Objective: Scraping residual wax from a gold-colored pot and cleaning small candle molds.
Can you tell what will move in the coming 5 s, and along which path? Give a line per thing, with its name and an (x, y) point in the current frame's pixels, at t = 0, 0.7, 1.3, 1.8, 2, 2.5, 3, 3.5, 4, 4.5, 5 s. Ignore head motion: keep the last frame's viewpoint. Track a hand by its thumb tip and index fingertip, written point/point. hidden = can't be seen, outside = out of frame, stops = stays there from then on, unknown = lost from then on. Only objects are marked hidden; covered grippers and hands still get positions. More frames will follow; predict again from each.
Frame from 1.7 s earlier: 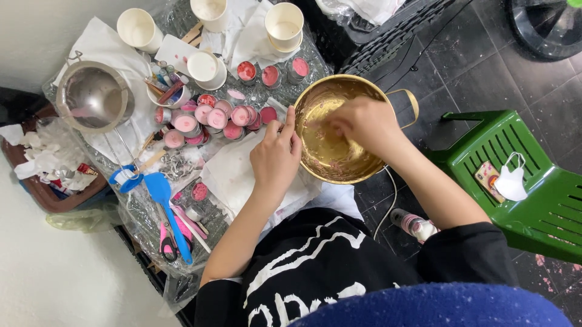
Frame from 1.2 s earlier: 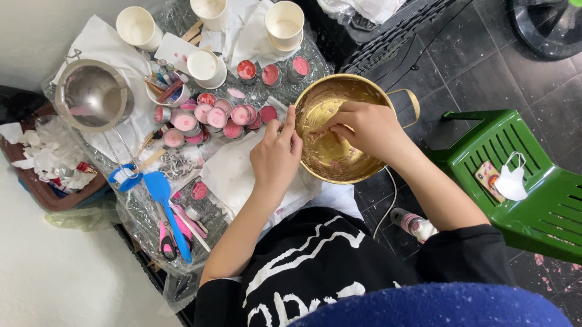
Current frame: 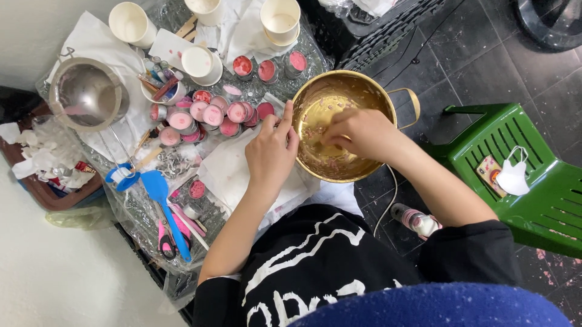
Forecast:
thin metal scraper: (322, 144) (328, 150) (328, 158) (327, 152) (323, 157) (346, 159) (342, 157) (345, 157) (347, 160) (345, 155) (351, 157)
right hand: (332, 144)/(327, 144) (342, 150)/(335, 149) (348, 155)/(336, 155) (348, 152)/(330, 152) (342, 160)/(327, 156) (366, 156)/(351, 156) (358, 156)/(349, 154) (366, 155)/(350, 157) (367, 161)/(352, 159) (361, 156)/(348, 156) (371, 159)/(359, 155)

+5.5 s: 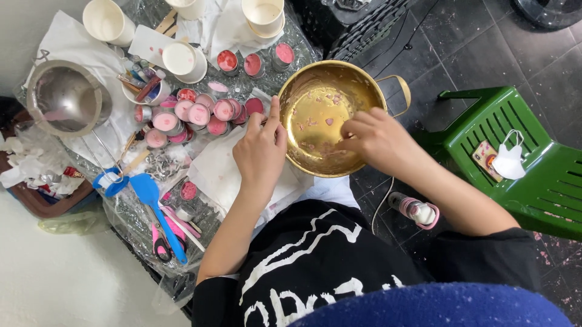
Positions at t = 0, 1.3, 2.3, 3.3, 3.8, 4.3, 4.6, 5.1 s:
thin metal scraper: (333, 149) (330, 148) (324, 125) (349, 121) (342, 118) (342, 115) stops
right hand: (349, 146)/(335, 146) (352, 148)/(339, 147) (335, 127)/(326, 121) (338, 126)/(357, 120) (348, 119)/(345, 118) (343, 124)/(344, 113) (347, 119)/(343, 113) (350, 115)/(339, 111)

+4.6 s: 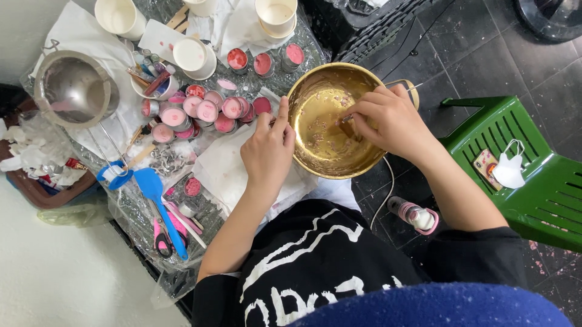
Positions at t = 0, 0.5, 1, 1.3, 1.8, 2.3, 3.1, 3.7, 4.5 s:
thin metal scraper: (349, 117) (351, 115) (363, 106) (370, 100) (356, 90) (367, 107) (380, 105) (381, 115) (382, 127)
right hand: (356, 123)/(352, 116) (359, 118)/(348, 114) (354, 116)/(360, 92) (378, 102)/(376, 94) (372, 96)/(362, 82) (389, 114)/(380, 105) (400, 109)/(394, 106) (396, 113)/(401, 117) (388, 125)/(383, 127)

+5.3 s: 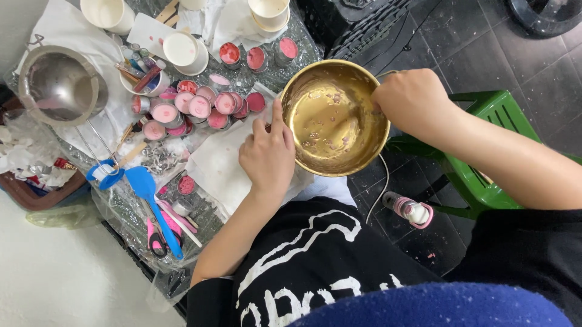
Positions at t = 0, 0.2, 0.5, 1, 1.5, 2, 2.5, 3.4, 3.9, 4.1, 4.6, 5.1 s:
thin metal scraper: (375, 107) (376, 108) (379, 108) (384, 109) (366, 103) (365, 94) (368, 101) (365, 121) (368, 100) (383, 109) (354, 128) (347, 125)
left hand: (280, 126)/(277, 100) (282, 125)/(276, 95) (283, 120)/(280, 91) (282, 119)/(278, 90) (282, 119)/(278, 90) (281, 119)/(278, 92) (281, 110)/(277, 86) (279, 122)/(270, 92) (280, 118)/(271, 88) (281, 118)/(266, 89) (339, 139)/(341, 125) (320, 135)/(315, 127)
right hand: (387, 107)/(385, 110) (394, 108)/(398, 115) (384, 119)/(381, 122) (377, 117)/(379, 111) (352, 123)/(384, 102) (359, 107)/(392, 99) (356, 113)/(387, 103) (369, 123)/(372, 114) (379, 107)/(369, 100) (376, 109)/(379, 107) (365, 131)/(366, 125) (361, 122)/(356, 117)

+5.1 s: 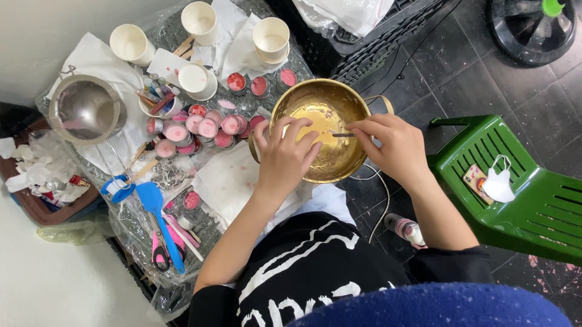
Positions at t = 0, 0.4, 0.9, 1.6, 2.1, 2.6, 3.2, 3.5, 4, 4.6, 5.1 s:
thin metal scraper: (344, 135) (332, 141) (300, 121) (314, 109) (307, 104) (308, 103) (307, 102) (307, 102) (309, 106) (325, 110) (378, 107)
left hand: (319, 145)/(314, 137) (321, 147)/(322, 143) (272, 143)/(273, 137) (289, 133)/(288, 128) (284, 131)/(282, 124) (284, 130)/(282, 123) (284, 130)/(282, 124) (283, 130)/(281, 123) (285, 129)/(284, 127) (298, 131)/(298, 130) (311, 146)/(299, 110)
right hand: (356, 132)/(351, 128) (344, 143)/(344, 136) (350, 137)/(354, 132) (360, 98)/(366, 94) (363, 97)/(365, 92) (367, 102)/(362, 89) (364, 100)/(366, 87) (362, 100)/(366, 87) (366, 104)/(365, 99) (357, 131)/(339, 123) (388, 98)/(376, 104)

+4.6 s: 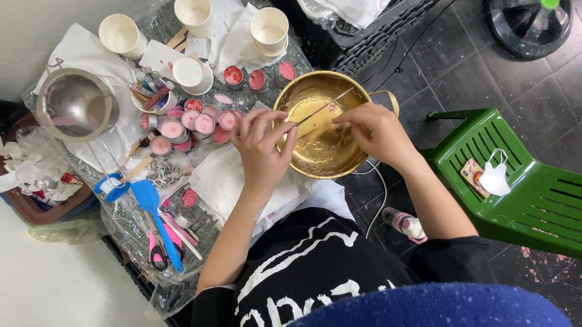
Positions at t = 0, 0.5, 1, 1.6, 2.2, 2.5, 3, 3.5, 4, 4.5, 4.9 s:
thin metal scraper: (323, 107) (377, 103) (382, 103) (382, 104) (378, 104) (379, 99) (375, 104) (380, 103) (379, 102) (375, 102) (373, 105)
left hand: (295, 129)/(295, 128) (308, 144)/(296, 107) (291, 146)/(273, 109) stops
right hand: (355, 129)/(337, 120) (387, 94)/(375, 100) (373, 103)/(371, 96) (375, 98)/(371, 95) (368, 94)/(363, 91) (371, 94)/(366, 90) (367, 94)/(363, 91) (373, 96)/(367, 93) (368, 94)/(364, 90) (364, 93)/(359, 90) (362, 93)/(357, 87)

